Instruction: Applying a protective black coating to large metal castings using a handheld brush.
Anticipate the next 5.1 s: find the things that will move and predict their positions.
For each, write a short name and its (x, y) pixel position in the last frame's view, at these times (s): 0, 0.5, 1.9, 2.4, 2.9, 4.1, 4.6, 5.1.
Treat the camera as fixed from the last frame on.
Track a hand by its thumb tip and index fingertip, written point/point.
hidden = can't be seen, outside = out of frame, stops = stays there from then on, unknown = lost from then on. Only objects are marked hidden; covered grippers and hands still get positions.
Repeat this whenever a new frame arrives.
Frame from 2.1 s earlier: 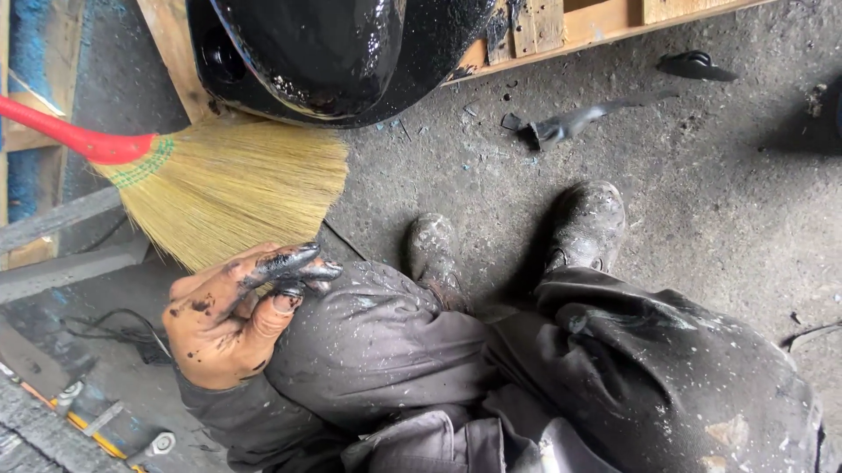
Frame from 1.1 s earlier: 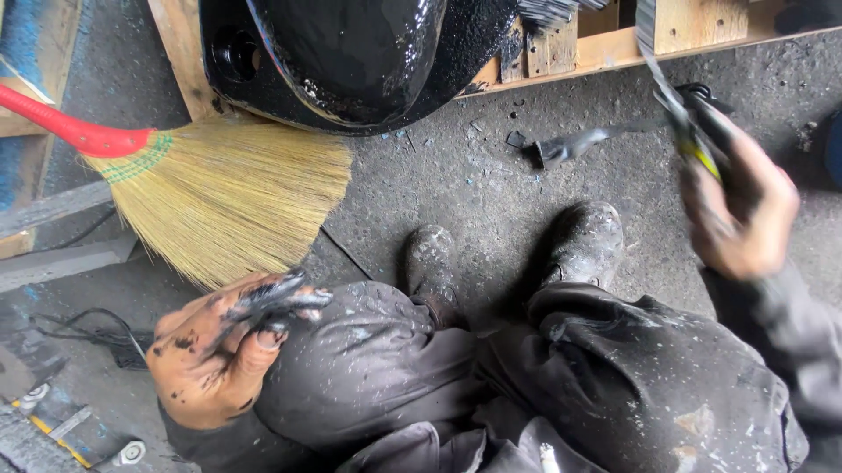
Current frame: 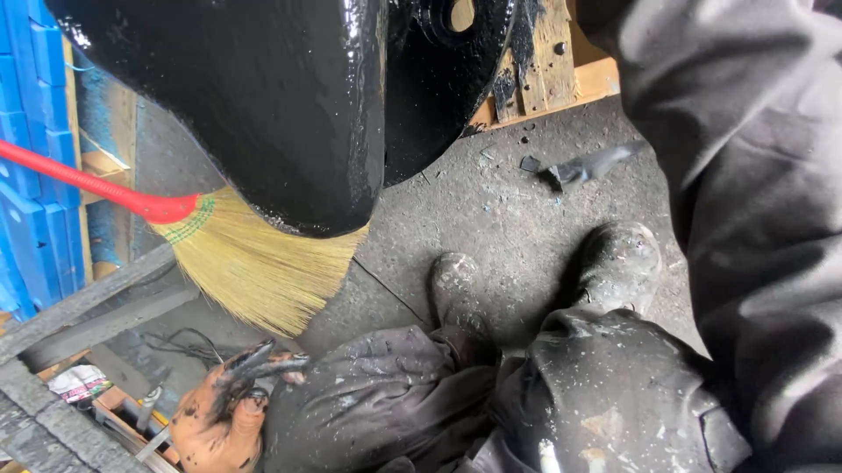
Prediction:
small paint roller with black and yellow handle: hidden hidden hidden (651, 31) (633, 66) (563, 87) (587, 77) (574, 93)
left hand: (258, 393)/(253, 349) (266, 373)/(260, 331) (255, 395)/(247, 360) (253, 396)/(248, 353) (250, 424)/(247, 390) (252, 418)/(246, 378) (246, 417)/(230, 381) (236, 410)/(234, 374)

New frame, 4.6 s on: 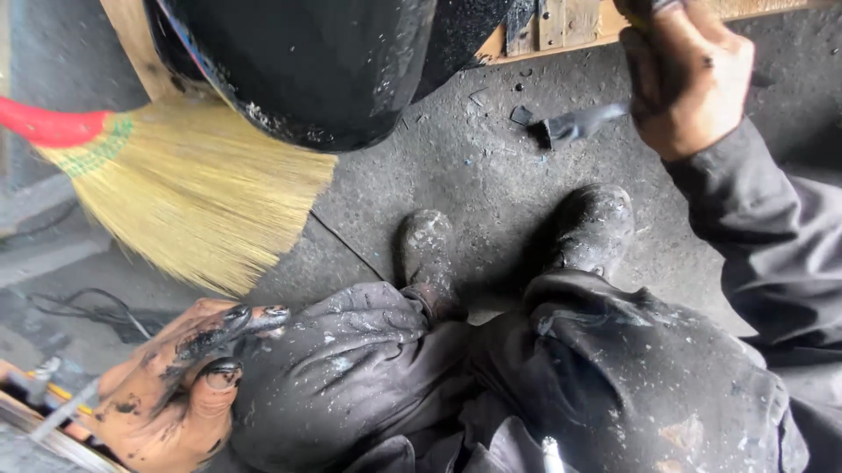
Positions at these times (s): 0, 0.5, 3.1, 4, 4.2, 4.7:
small paint roller with black and yellow handle: (634, 7) (618, 23) hidden (671, 74) (598, 133) (444, 97)
left hand: (221, 374)/(198, 332) (205, 367)/(198, 325) (211, 351)/(194, 330) (161, 413)/(150, 411) (157, 416)/(145, 402) (170, 366)/(166, 352)
right hand: (656, 62)/(644, 23) (668, 80)/(635, 41) unknown

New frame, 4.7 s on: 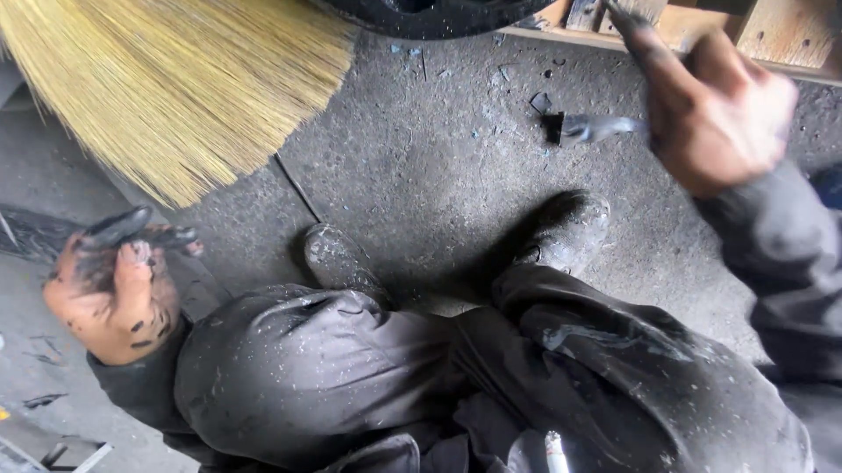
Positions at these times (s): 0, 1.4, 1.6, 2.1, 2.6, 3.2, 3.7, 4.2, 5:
straw broom with red handle: (164, 72) (164, 72) (164, 72) (164, 72) (164, 72) (164, 72) (249, 76) (102, 115) (164, 131)
small paint roller with black and yellow handle: (618, 16) (525, 85) (397, 11) (535, 45) hidden hidden (659, 124) (522, 23) outside
left hand: (121, 257)/(117, 235) (181, 153)/(187, 136) (181, 153)/(197, 138) (177, 168)/(189, 153) (192, 170)/(209, 154) (220, 156)/(219, 134) (185, 53)/(90, 54) (79, 108)/(6, 92) (161, 162)/(110, 148)
right hand: (660, 89)/(641, 52) (566, 126)/(535, 99) (440, 44)/(399, 8) (580, 90)/(550, 56) outside (608, 37)/outside (698, 143)/(691, 143) (557, 76)/(540, 40) (495, 49)/outside

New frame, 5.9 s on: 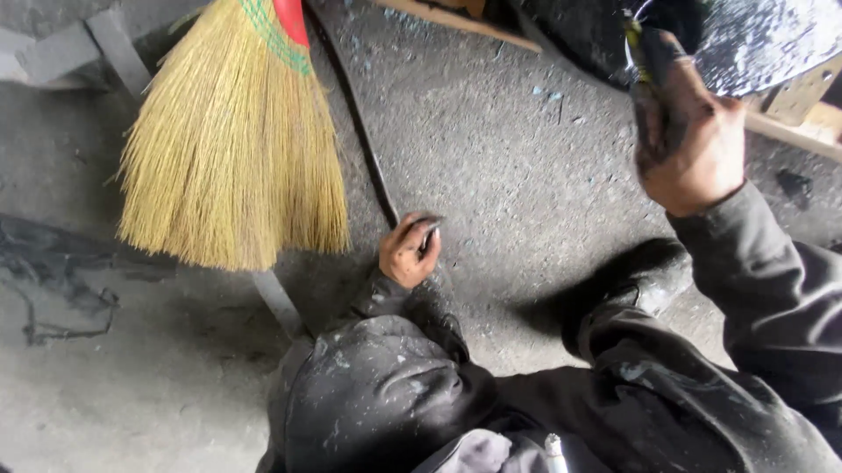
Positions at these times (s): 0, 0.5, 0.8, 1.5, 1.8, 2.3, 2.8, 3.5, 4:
small paint roller with black and yellow handle: (641, 42) (626, 37) (601, 37) (705, 32) (681, 46) (718, 124) (671, 193) (686, 198) (702, 201)
left hand: (440, 235)/(441, 224) (433, 229)/(434, 219) (431, 227)/(433, 217) (420, 220)/(422, 211) (420, 225)/(422, 214) (417, 224)/(421, 217) (417, 217)/(421, 210) stops
right hand: (662, 72)/(649, 37) (637, 65)/(634, 18) (603, 75)/(605, 27) (744, 96)/(710, 41) (675, 59)/(658, 50) (725, 177)/(737, 144) (678, 236)/(686, 202) (701, 226)/(707, 203) (700, 238)/(713, 206)

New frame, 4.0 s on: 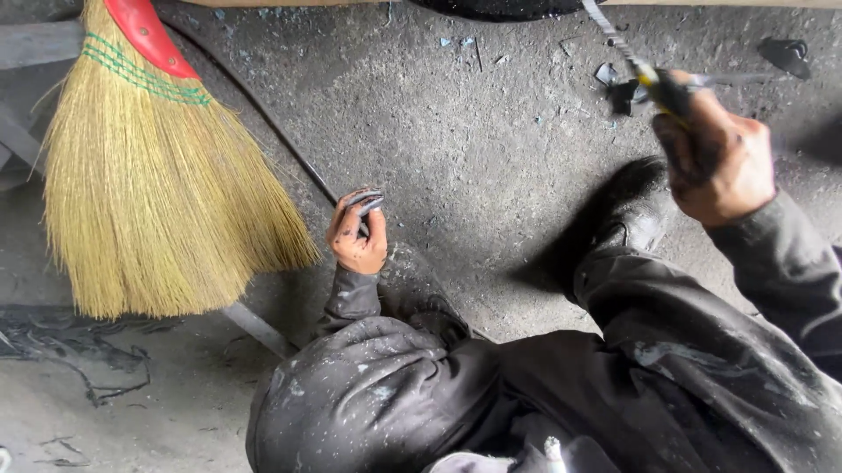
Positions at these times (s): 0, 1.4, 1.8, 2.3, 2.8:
small paint roller with black and yellow handle: (649, 78) (750, 84) (629, 94) (701, 84) (441, 62)
left hand: (372, 203)/(375, 196) (367, 207)/(372, 192) (349, 216)/(356, 204) (326, 227)/(327, 212) (326, 226)/(327, 210)
right hand: (662, 119)/(663, 78) (778, 161)/(793, 147) (657, 118)/(666, 107) (715, 104)/(724, 90) (478, 95)/(481, 82)

